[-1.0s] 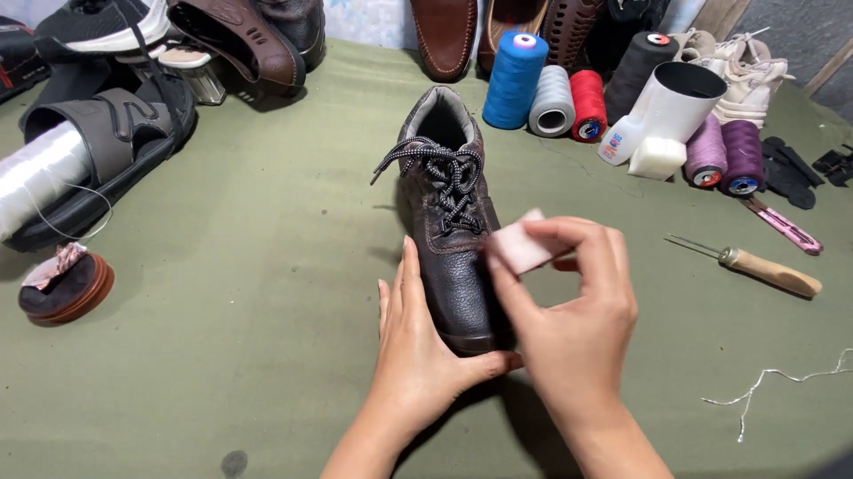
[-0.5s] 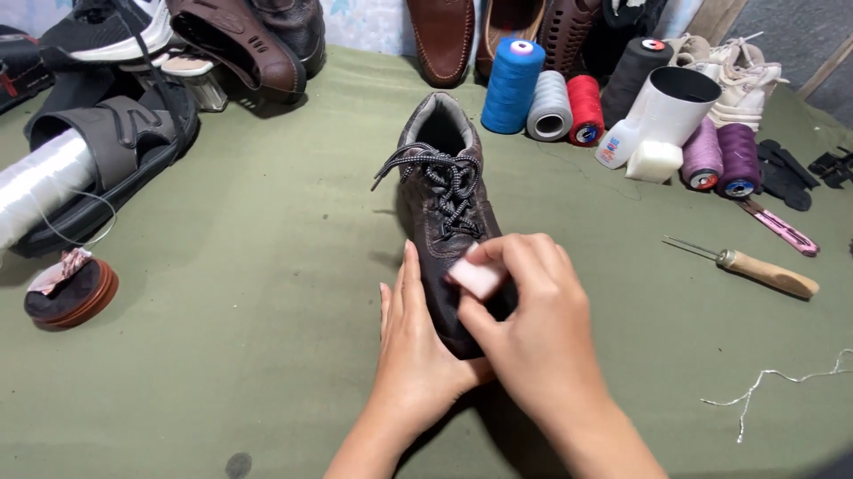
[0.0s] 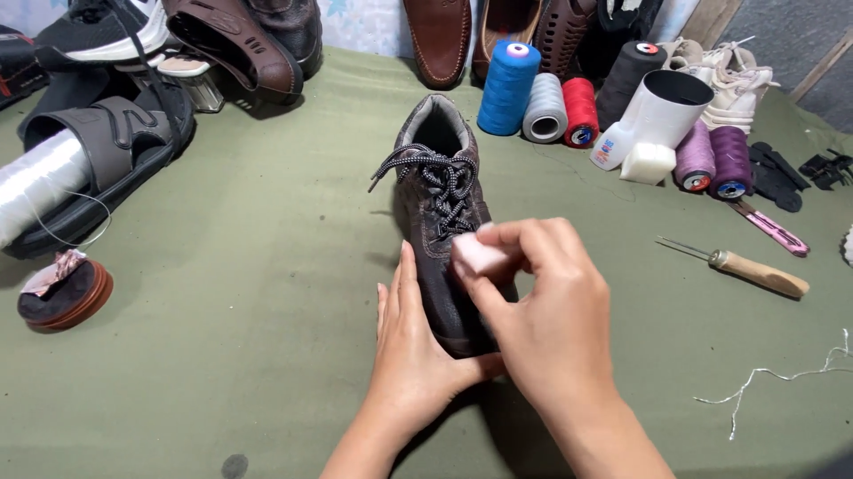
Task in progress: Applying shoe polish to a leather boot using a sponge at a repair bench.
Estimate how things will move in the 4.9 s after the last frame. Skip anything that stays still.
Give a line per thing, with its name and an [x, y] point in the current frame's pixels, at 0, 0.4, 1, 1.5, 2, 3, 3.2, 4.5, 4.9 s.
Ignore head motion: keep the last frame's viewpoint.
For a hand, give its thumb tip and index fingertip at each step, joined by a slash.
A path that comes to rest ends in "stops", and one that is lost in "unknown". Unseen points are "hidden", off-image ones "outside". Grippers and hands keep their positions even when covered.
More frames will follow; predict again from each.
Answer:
dark leather lace-up boot: [445, 225] [447, 224] [446, 224] [447, 225] [449, 224] [451, 229] [452, 227] [493, 246] [493, 242]
small pinkish-white polish sponge: [480, 254] [503, 266] [495, 273] [500, 298] [535, 262] [529, 266] [530, 264] [496, 286] [517, 279]
left hand: [510, 363]/[400, 247] [516, 370]/[402, 246] [517, 368]/[400, 247] [518, 364]/[401, 247] [513, 367]/[401, 245] [507, 350]/[413, 260] [515, 340]/[417, 263] [402, 267]/[366, 238] [481, 357]/[401, 273]
right hand: [462, 267]/[475, 268] [487, 267]/[496, 268] [481, 278]/[491, 281] [486, 301]/[499, 309] [525, 276]/[538, 257] [527, 277]/[538, 255] [530, 275]/[541, 252] [487, 305]/[497, 273] [513, 295]/[530, 258]

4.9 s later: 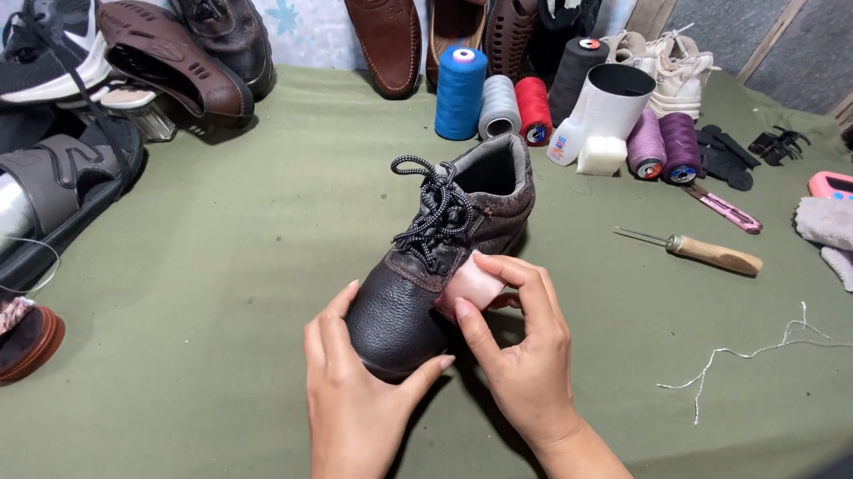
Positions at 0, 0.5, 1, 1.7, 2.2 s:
small pinkish-white polish sponge: [469, 286] [460, 290] [454, 299] [471, 288] [456, 300]
left hand: [446, 366]/[357, 290] [419, 345]/[356, 264] [396, 320]/[338, 266] stops
right hand: [466, 302]/[480, 264] [448, 311]/[478, 272] [446, 317]/[474, 273] [456, 308]/[488, 256] [453, 314]/[479, 266]

